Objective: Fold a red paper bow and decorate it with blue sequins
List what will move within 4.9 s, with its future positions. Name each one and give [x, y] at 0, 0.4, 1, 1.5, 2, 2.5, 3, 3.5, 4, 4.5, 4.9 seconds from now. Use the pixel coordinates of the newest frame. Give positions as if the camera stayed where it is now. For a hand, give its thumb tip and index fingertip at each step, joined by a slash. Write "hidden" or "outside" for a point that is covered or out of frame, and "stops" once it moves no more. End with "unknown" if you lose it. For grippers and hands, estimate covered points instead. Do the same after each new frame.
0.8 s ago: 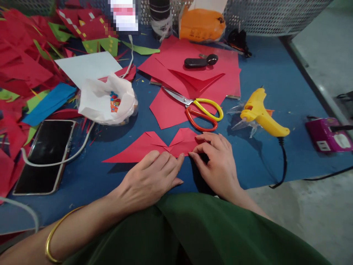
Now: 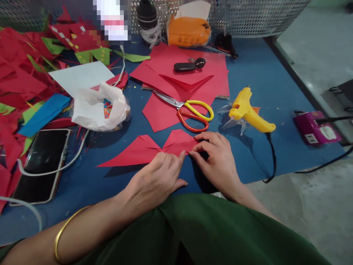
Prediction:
left hand: [183, 178]/[183, 152] [184, 177]/[186, 152] [183, 177]/[186, 151] [184, 177]/[186, 151] [184, 179]/[185, 152] [154, 161]/[153, 162] [150, 159]/[148, 164] [149, 158]/[144, 166] [140, 159]/[136, 165] [135, 161]/[131, 168] [135, 162]/[125, 168]
right hand: [192, 150]/[194, 154] [202, 146]/[205, 150] [213, 145]/[213, 140] [185, 183]/[186, 157] [204, 172]/[215, 146] [173, 183]/[171, 159] [168, 188]/[165, 161] [161, 191]/[162, 162] [160, 189]/[156, 162] [160, 187]/[155, 162] [159, 187]/[154, 163]

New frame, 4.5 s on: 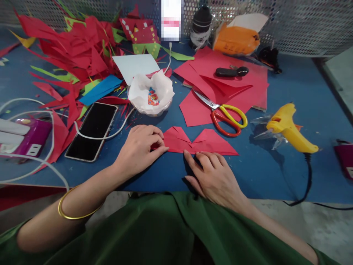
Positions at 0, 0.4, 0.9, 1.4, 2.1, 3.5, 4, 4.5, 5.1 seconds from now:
left hand: [167, 146]/[161, 150] [166, 146]/[156, 149] [154, 145]/[148, 149] [150, 144]/[146, 147] [178, 182]/[180, 162] [187, 182]/[186, 157] [197, 178]/[196, 153] [200, 178]/[199, 152] [199, 182]/[195, 156]
right hand: [185, 175]/[184, 152] [184, 174]/[182, 152] [187, 173]/[183, 153] [187, 172]/[183, 152] [188, 171]/[182, 153] [198, 170]/[199, 153] [203, 173]/[203, 153] [210, 173]/[214, 152] [204, 176]/[203, 155]

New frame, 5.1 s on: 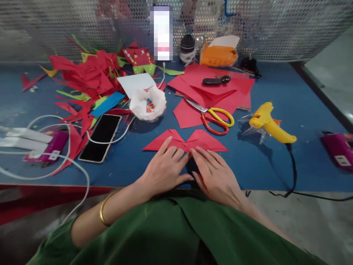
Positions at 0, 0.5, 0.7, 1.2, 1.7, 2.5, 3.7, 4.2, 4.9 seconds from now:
left hand: [193, 178]/[189, 154] [156, 167]/[151, 151] [154, 158]/[157, 151] [182, 155]/[185, 151] [183, 151]/[185, 150] [184, 147]/[183, 149] [181, 145]/[177, 149] [179, 144]/[179, 144] [187, 154]/[191, 150]
right hand: [197, 171]/[194, 152] [190, 170]/[188, 152] [191, 166]/[188, 152] [201, 155]/[195, 145] [199, 151]/[194, 153] [194, 147]/[194, 150] [197, 146]/[196, 149] [198, 146]/[197, 149] [203, 146]/[203, 149]

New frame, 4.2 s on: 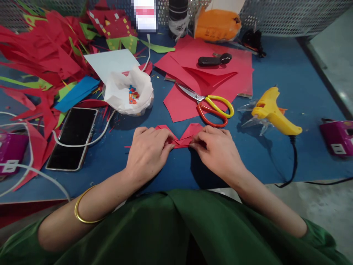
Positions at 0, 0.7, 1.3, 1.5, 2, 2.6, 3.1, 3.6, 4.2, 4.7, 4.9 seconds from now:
left hand: [172, 142]/[172, 142] [182, 154]/[186, 147] [189, 162]/[193, 145] [189, 162]/[192, 145] [195, 165]/[197, 144] [195, 165]/[199, 144] [195, 165]/[199, 144] [194, 166]/[199, 144] [178, 158]/[190, 139] stops
right hand: [193, 142]/[193, 145] [198, 141]/[199, 145] [202, 142]/[203, 144] [204, 141]/[204, 145] [205, 141]/[203, 145] [211, 141]/[210, 145] [216, 141]/[217, 143] [234, 145]/[232, 131] [187, 171]/[185, 147] [195, 170]/[199, 144] [198, 168]/[204, 143]

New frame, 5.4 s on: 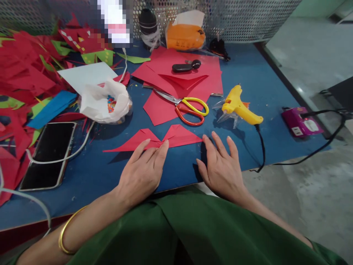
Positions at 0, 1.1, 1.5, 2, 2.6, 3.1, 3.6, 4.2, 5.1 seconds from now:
left hand: [159, 160]/[168, 142] [146, 147]/[144, 153] [139, 148]/[135, 155] [120, 151]/[115, 159] [127, 163]/[127, 160] [165, 184]/[147, 153] [141, 182]/[121, 154] [148, 177]/[140, 154] [153, 152]/[156, 150]
right hand: [200, 159]/[207, 136] [153, 177]/[154, 151] [153, 176]/[154, 151] [155, 175]/[154, 152] [155, 175]/[154, 152] [159, 171]/[155, 152] [159, 171]/[154, 152] [160, 170]/[155, 151] [172, 148]/[168, 148]

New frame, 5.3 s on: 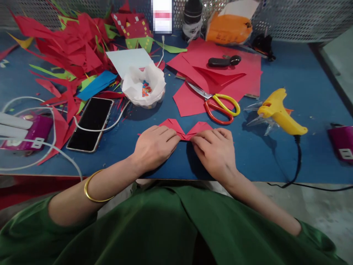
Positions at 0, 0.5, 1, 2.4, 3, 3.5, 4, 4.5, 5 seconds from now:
left hand: [179, 140]/[178, 140] [180, 137]/[178, 138] [178, 133]/[175, 137] [190, 157]/[186, 140] [194, 160]/[190, 139] [195, 161]/[194, 138] [206, 168]/[200, 139] [207, 164]/[206, 137] [205, 162]/[208, 137]
right hand: [194, 139]/[191, 140] [189, 136]/[188, 140] [190, 135]/[191, 139] [200, 134]/[201, 137] [216, 137]/[215, 139] [216, 138]/[216, 141] [210, 135]/[211, 138] [212, 136]/[213, 140] [226, 139]/[226, 143]

